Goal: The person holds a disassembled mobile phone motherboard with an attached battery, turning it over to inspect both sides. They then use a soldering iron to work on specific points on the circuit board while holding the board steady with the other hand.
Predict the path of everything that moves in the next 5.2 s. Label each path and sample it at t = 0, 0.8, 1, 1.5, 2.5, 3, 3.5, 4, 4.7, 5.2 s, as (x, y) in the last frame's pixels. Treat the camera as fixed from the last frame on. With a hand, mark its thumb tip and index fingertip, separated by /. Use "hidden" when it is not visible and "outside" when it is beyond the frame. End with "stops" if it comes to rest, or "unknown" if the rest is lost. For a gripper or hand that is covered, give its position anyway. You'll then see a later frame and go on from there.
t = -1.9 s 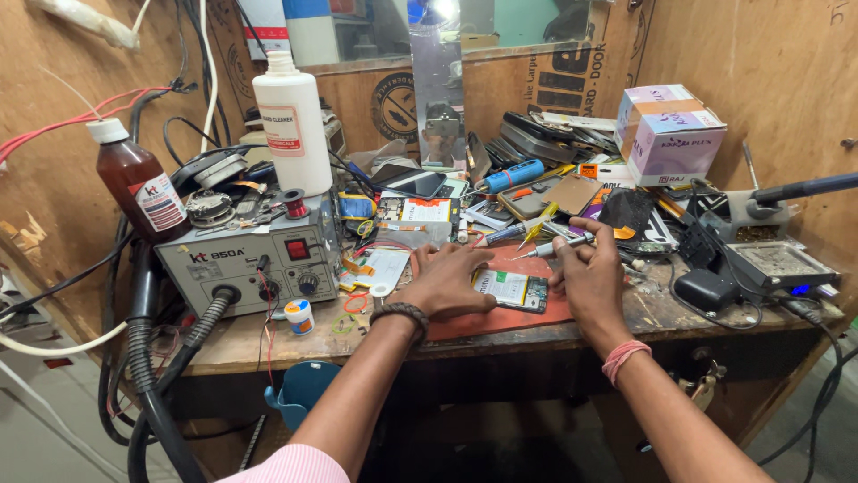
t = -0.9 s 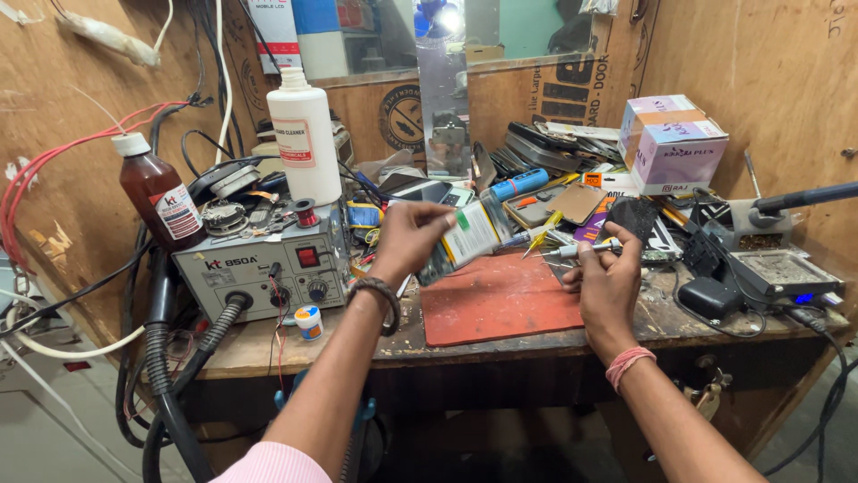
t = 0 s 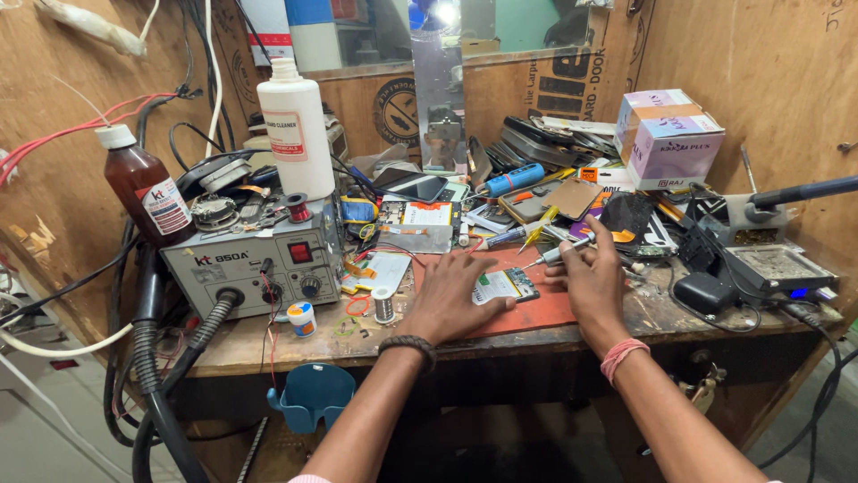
silver precision screwdriver: (560, 251) (553, 255) (554, 256) (555, 253) (540, 249) stops
left hand: (511, 307)/(492, 264) (499, 320)/(500, 277) (501, 318)/(498, 282) stops
right hand: (562, 245)/(585, 216) (545, 256)/(581, 207) (550, 252)/(589, 200) (544, 254)/(569, 213) (524, 263)/(542, 215) (530, 264)/(533, 215) (534, 258)/(538, 213) (527, 257)/(536, 214) stops

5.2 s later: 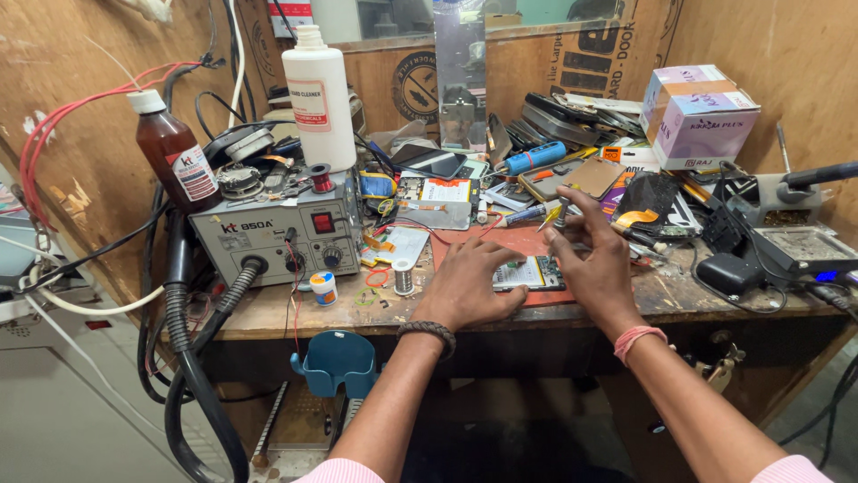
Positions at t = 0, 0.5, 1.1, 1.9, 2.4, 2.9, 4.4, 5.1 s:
opened smartphone with exposed battery: (515, 274) (513, 274) (514, 275) (513, 267) (511, 262) (516, 252) stops
silver precision screwdriver: (558, 225) (562, 223) (601, 229) hidden hidden hidden hidden hidden
left hand: (522, 294)/(517, 260) (521, 293)/(516, 259) (519, 290)/(514, 258) (512, 292)/(506, 241) (506, 276)/(498, 227) (459, 236)/(479, 228) (490, 262)/(481, 230) (494, 265)/(484, 226)
right hand: (547, 235)/(562, 188) (546, 236)/(566, 191) (591, 222)/(614, 217) (569, 251)/(558, 240) (552, 252)/(545, 235) (562, 240)/(559, 223) stops

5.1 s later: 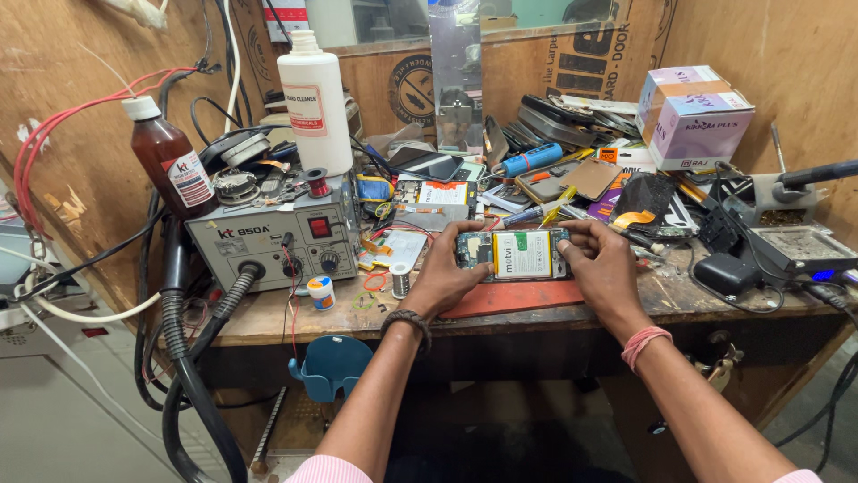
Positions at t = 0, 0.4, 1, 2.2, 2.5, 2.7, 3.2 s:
opened smartphone with exposed battery: (513, 255) (514, 253) (513, 252) (505, 238) (500, 239) (499, 241) (494, 231)
left hand: (492, 267)/(481, 228) (491, 269)/(482, 227) (492, 266)/(482, 229) (480, 251)/(462, 208) (480, 249)/(469, 224) (486, 253)/(481, 232) (483, 242)/(472, 219)
right hand: (560, 244)/(562, 227) (547, 253)/(563, 228) (547, 251)/(561, 228) (539, 252)/(550, 221) (541, 249)/(546, 233) (536, 256)/(545, 234) (561, 255)/(560, 224)

